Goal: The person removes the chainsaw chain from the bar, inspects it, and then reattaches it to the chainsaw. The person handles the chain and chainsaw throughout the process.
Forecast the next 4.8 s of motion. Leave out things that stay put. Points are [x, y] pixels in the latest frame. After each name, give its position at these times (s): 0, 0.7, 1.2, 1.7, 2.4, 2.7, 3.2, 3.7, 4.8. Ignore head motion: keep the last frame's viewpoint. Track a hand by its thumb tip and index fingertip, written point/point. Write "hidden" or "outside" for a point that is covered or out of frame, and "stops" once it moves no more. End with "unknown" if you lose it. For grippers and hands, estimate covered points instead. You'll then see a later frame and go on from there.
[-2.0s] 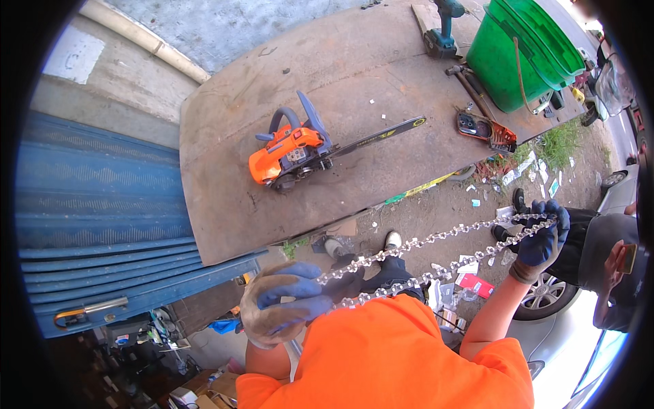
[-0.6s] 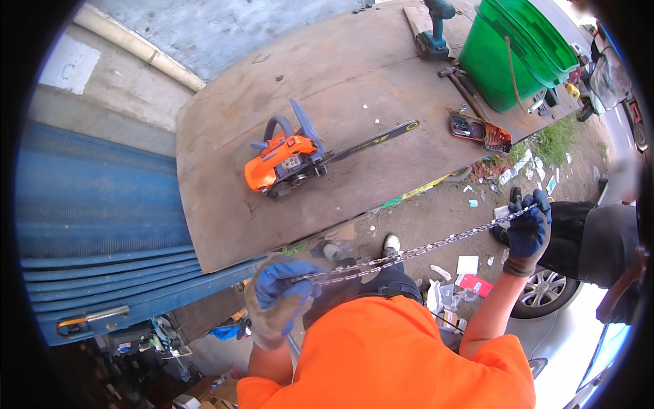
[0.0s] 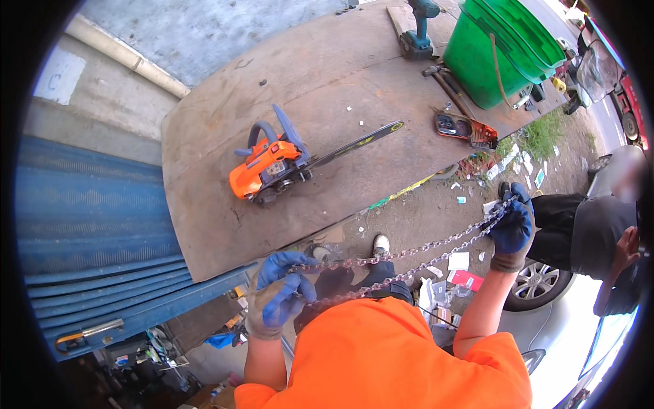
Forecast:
chainsaw chain loop: [409, 262] [423, 232] [393, 252] [371, 248] [377, 259] [364, 261] [357, 267] [354, 279] [363, 260]
left hand: [292, 281]/[300, 259] [330, 281]/[334, 265] [286, 280]/[288, 262] [281, 291]/[274, 272] [269, 298]/[263, 278] [254, 298]/[248, 279] [240, 305]/[237, 286] [246, 322]/[236, 303] [234, 297]/[234, 279]
right hand: [519, 203]/[516, 184] [532, 190]/[526, 168] [511, 208]/[504, 191] [495, 212]/[490, 185] [507, 215]/[501, 199] [504, 229]/[502, 216] [511, 239]/[501, 220] [514, 234]/[502, 218] [494, 233]/[478, 214]

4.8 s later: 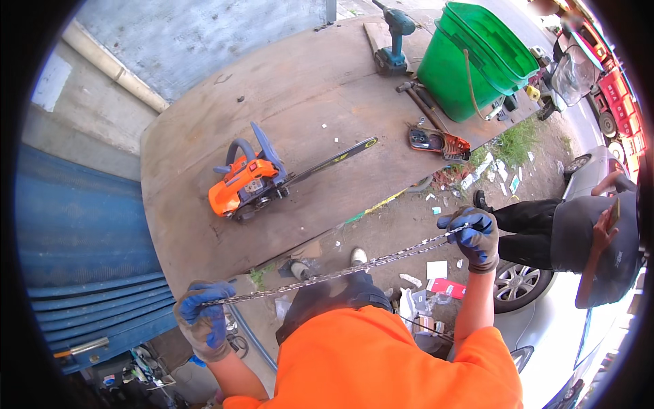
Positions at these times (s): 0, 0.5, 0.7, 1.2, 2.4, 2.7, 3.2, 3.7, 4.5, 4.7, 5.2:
chainsaw chain loop: [342, 273] [343, 270] [345, 266] [338, 269] [334, 279] [334, 279] [332, 276] [322, 271] [313, 270] [313, 267] [314, 256]
left hand: [219, 313]/[218, 296] [207, 301]/[208, 285] [201, 295]/[204, 281] [199, 295]/[202, 279] [192, 310]/[190, 296] [194, 310]/[191, 299] [190, 305]/[188, 293] [176, 277]/[176, 266] [183, 274]/[185, 262] [184, 273]/[187, 262] [197, 268]/[199, 256]
right hand: [468, 240]/[452, 223] [461, 250]/[450, 234] [452, 260]/[446, 238] [450, 266]/[446, 240] [451, 269]/[449, 246] [452, 268]/[449, 245] [449, 268]/[444, 244] [434, 271]/[417, 249] [447, 265]/[409, 241] [449, 259]/[410, 237] [449, 254]/[408, 225]

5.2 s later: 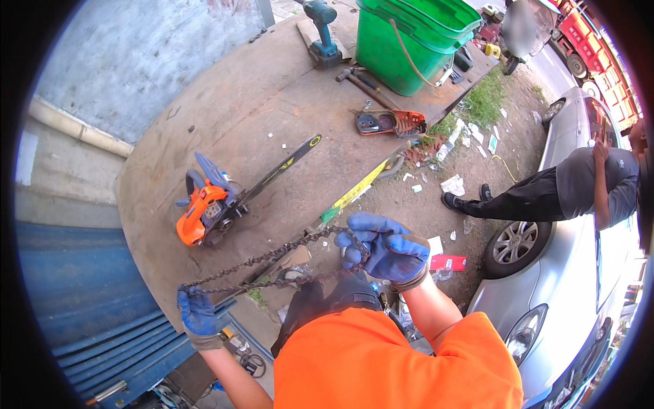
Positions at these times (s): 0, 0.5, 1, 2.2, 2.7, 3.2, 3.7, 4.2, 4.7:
chainsaw chain loop: [274, 268] [274, 266] [279, 257] [283, 266] [283, 271] [283, 261] [282, 257] stops
left hand: [182, 298]/[181, 287] [187, 302]/[185, 291] [191, 301]/[191, 290] [193, 302]/[193, 290] [191, 302]/[191, 291] [194, 298]/[194, 288] stops
right hand: [402, 243]/[352, 220] [402, 237]/[354, 214] [396, 221]/[356, 200] [394, 231]/[358, 212] [389, 232]/[354, 219] [389, 227]/[354, 206] [387, 223]/[354, 199] [391, 221]/[359, 197] [390, 222]/[364, 196]

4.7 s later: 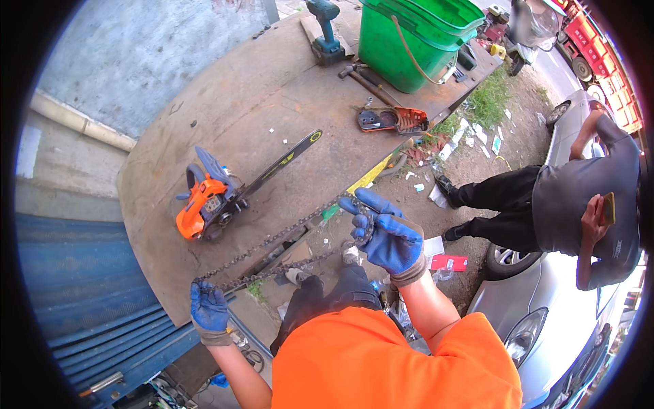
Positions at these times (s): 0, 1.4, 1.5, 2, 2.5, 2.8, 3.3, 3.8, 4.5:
right hand: [387, 218]/[361, 191] [398, 227]/[368, 198] [398, 225]/[368, 197] stops

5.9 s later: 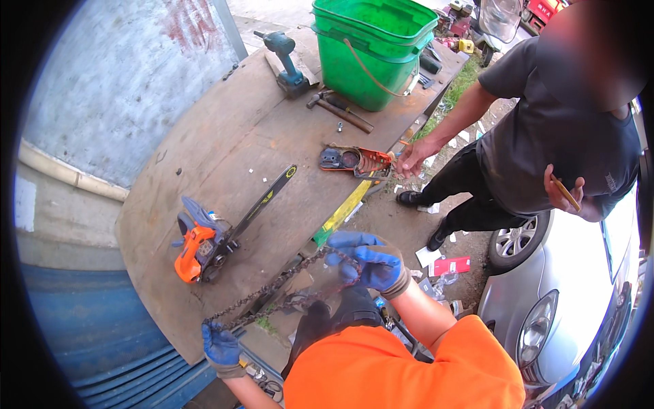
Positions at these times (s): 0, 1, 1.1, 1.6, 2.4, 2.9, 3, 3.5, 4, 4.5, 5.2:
right hand: [364, 252]/[334, 239] [364, 248]/[330, 238] [363, 247]/[329, 237] [363, 248]/[331, 238] [364, 249]/[332, 237] [365, 243]/[333, 227] [366, 243]/[333, 227] [365, 244]/[335, 229] [356, 239]/[335, 230] [358, 234]/[342, 225] [366, 230]/[351, 224]

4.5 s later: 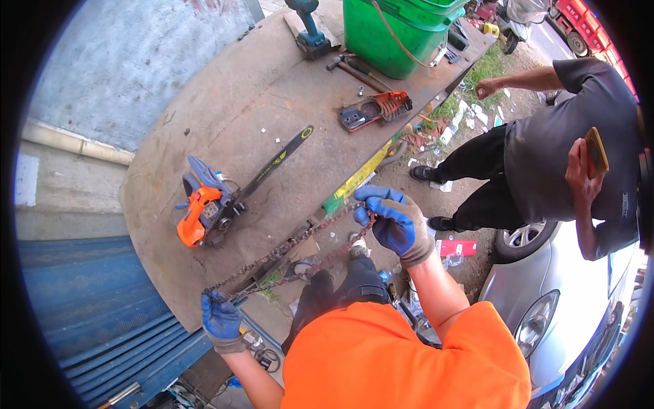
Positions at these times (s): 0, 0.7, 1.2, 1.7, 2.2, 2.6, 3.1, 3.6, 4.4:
chainsaw chain loop: [292, 257] [299, 257] [300, 255] [299, 250] [300, 245] stops
left hand: [203, 300]/[206, 292] [206, 303]/[208, 294] [206, 302]/[208, 293] [207, 299]/[210, 291] [199, 301]/[201, 288] [205, 300]/[207, 288] [203, 299]/[207, 285] [195, 297]/[207, 276] [190, 290]/[210, 275]
right hand: [377, 203]/[361, 192] [385, 199]/[369, 192] [390, 193]/[375, 186] [390, 192]/[379, 183] [398, 190]/[386, 177] [400, 188]/[390, 174] [402, 189]/[394, 175] [407, 190]/[396, 176] [409, 189]/[400, 176]

